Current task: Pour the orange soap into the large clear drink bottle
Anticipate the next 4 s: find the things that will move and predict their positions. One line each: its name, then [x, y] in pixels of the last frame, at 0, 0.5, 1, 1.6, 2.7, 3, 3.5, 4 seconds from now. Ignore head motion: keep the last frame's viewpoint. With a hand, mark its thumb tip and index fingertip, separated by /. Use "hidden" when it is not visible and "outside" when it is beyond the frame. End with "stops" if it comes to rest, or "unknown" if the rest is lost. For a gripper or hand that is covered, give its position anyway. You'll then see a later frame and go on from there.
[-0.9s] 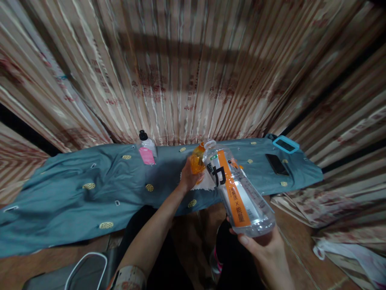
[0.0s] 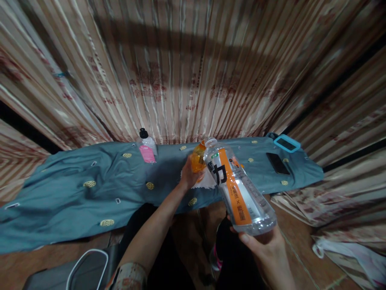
large clear drink bottle with orange label: [239, 190] [239, 189] [239, 189] [239, 190] [238, 190] [238, 190] [234, 192] [231, 191]
right hand: [237, 230]/[250, 210] [236, 229]/[250, 208] [237, 230]/[250, 210] [237, 230]/[250, 210] [234, 229]/[248, 208] [232, 230]/[248, 207] [231, 230]/[249, 210] [232, 230]/[242, 204]

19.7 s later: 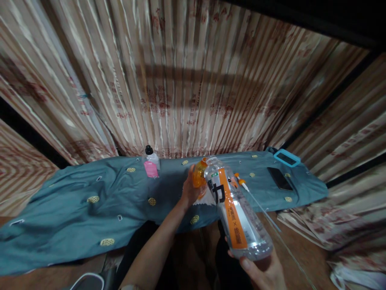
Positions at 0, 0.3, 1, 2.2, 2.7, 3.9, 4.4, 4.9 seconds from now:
right hand: [240, 250]/[249, 231] [239, 250]/[249, 231] [237, 251]/[249, 233] [237, 251]/[250, 236] [239, 250]/[250, 233] [235, 249]/[252, 225] [236, 248]/[254, 226] [235, 248]/[255, 229]

